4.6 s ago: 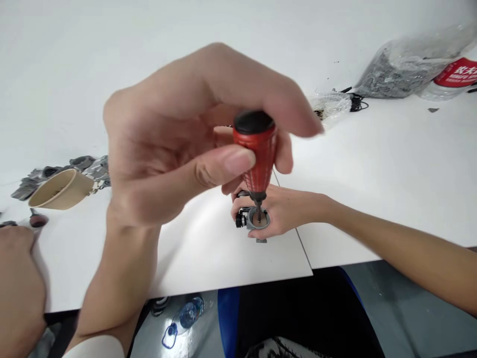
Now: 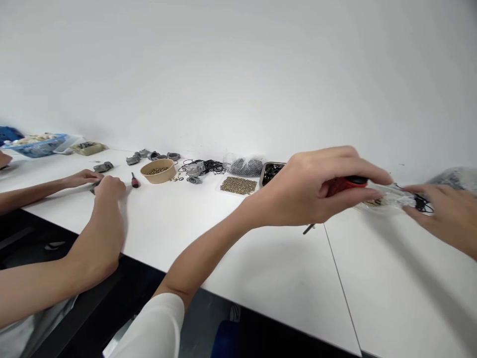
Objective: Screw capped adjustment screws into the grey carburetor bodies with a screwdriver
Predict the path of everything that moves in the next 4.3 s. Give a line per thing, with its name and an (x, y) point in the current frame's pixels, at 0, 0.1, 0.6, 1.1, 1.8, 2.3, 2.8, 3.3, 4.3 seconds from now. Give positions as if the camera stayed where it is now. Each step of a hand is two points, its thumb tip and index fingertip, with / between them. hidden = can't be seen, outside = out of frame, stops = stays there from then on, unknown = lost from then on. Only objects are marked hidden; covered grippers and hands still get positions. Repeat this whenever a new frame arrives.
red-handled screwdriver: (339, 189) (336, 195) (426, 220) (364, 234) (357, 226) stops
grey carburetor body: (195, 169) (195, 169) (195, 169) (195, 169) (190, 171) (206, 177) (316, 237) (330, 251) (314, 248)
left hand: (373, 192)/(387, 189) (360, 196)/(371, 195) (328, 223)/(332, 222) (266, 223)/(271, 220) (205, 173)/(206, 167) (206, 170)/(201, 167) (308, 226)/(296, 216) (324, 240)/(315, 228) (304, 216)/(310, 226)
right hand: (395, 195)/(401, 193) (364, 193)/(363, 184) (339, 202)/(333, 197) (339, 203)/(333, 197) (338, 202)/(334, 197) (338, 200)/(334, 197) (337, 202)/(334, 197) (335, 201)/(332, 199) (305, 214)/(301, 211)

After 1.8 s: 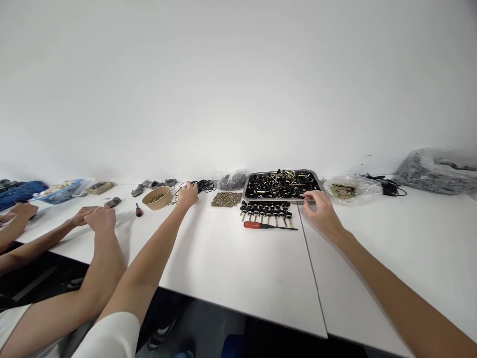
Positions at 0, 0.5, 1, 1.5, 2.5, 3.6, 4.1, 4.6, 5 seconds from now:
grey carburetor body: (181, 195) (194, 198) (275, 236) (290, 247) (279, 245) stops
black-capped brass adjustment screw: hidden hidden hidden hidden hidden (294, 216) (280, 217) (268, 214) (262, 218)
left hand: (195, 194)/(196, 188) (195, 191)/(190, 190) (272, 228)/(265, 220) (288, 238)/(285, 228) (272, 219)/(280, 227) (272, 227)/(281, 228) (271, 217)/(271, 209) (271, 216)/(264, 213) (264, 207)/(256, 209)
right hand: (306, 201)/(302, 198) (306, 200)/(302, 198) (305, 201)/(301, 198) (303, 201)/(300, 199) (275, 217)/(273, 215) (293, 213)/(293, 211) (281, 210)/(281, 205) (275, 217)/(274, 206) (286, 245)/(264, 219)

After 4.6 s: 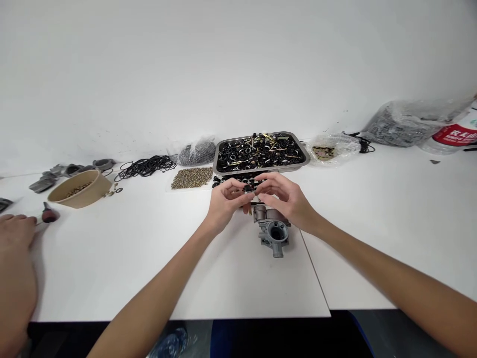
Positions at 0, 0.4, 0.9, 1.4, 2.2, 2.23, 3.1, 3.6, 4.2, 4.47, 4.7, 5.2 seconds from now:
grey carburetor body: (274, 230) (273, 230) (268, 225) (269, 205) (269, 202) (269, 202) (269, 199) (269, 200) (269, 197) (269, 197) (269, 197) (267, 203)
black-capped brass adjustment screw: (250, 192) (243, 198) (248, 201) (246, 201) (248, 197) (248, 197) (248, 196) (248, 198) (251, 197) stops
left hand: (254, 194)/(244, 191) (244, 184)/(232, 187) (249, 188)/(234, 189) (247, 187)/(233, 188) (247, 186)/(232, 186) (247, 186)/(232, 185) (248, 185)/(238, 183) (247, 187)/(239, 182) (251, 191)/(247, 185) stops
right hand: (260, 195)/(257, 181) (277, 227)/(245, 200) (269, 224)/(248, 194) (268, 208)/(260, 176) (267, 208)/(261, 178) (267, 208)/(261, 178) (266, 206)/(262, 180) (266, 206)/(263, 181) (267, 203)/(265, 179) (268, 202)/(265, 178) (267, 203)/(265, 179) (265, 205)/(261, 182)

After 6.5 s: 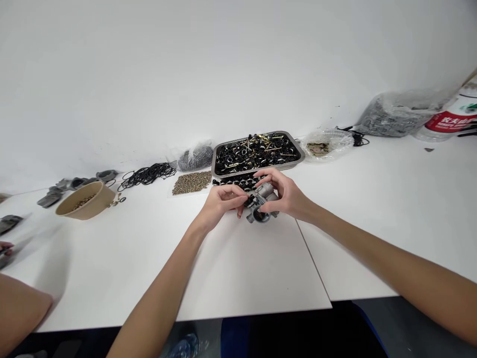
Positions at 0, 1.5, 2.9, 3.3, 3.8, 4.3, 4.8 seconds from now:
red-handled screwdriver: hidden hidden (247, 204) (199, 175) (164, 179) (171, 179) (167, 178)
grey carburetor body: (262, 203) (263, 204) (267, 225) stops
black-capped brass adjustment screw: (250, 200) (250, 204) (253, 230) stops
left hand: (249, 198)/(245, 200) (247, 205)/(247, 202) (241, 207)/(240, 208) (206, 172)/(203, 172) (158, 168)/(157, 175) (167, 167)/(165, 174) (165, 166)/(163, 174)
right hand: (262, 208)/(256, 177) (262, 211)/(252, 183) (280, 164)/(273, 169) (285, 160)/(279, 165) (266, 180)/(264, 187) stops

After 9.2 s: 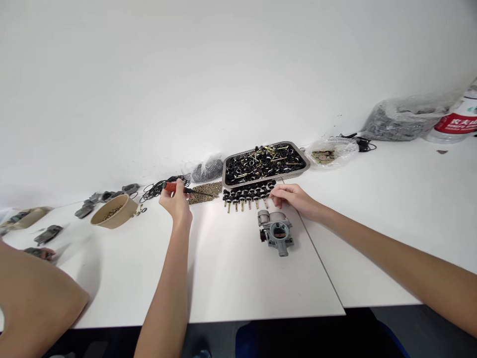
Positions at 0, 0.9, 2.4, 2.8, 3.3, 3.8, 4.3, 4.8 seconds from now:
left hand: (181, 179)/(179, 184) (194, 179)/(189, 184) (187, 181)/(183, 186) (190, 181)/(186, 185) (186, 179)/(183, 183) (191, 180)/(188, 183) (196, 181)/(193, 184) (192, 181)/(188, 185)

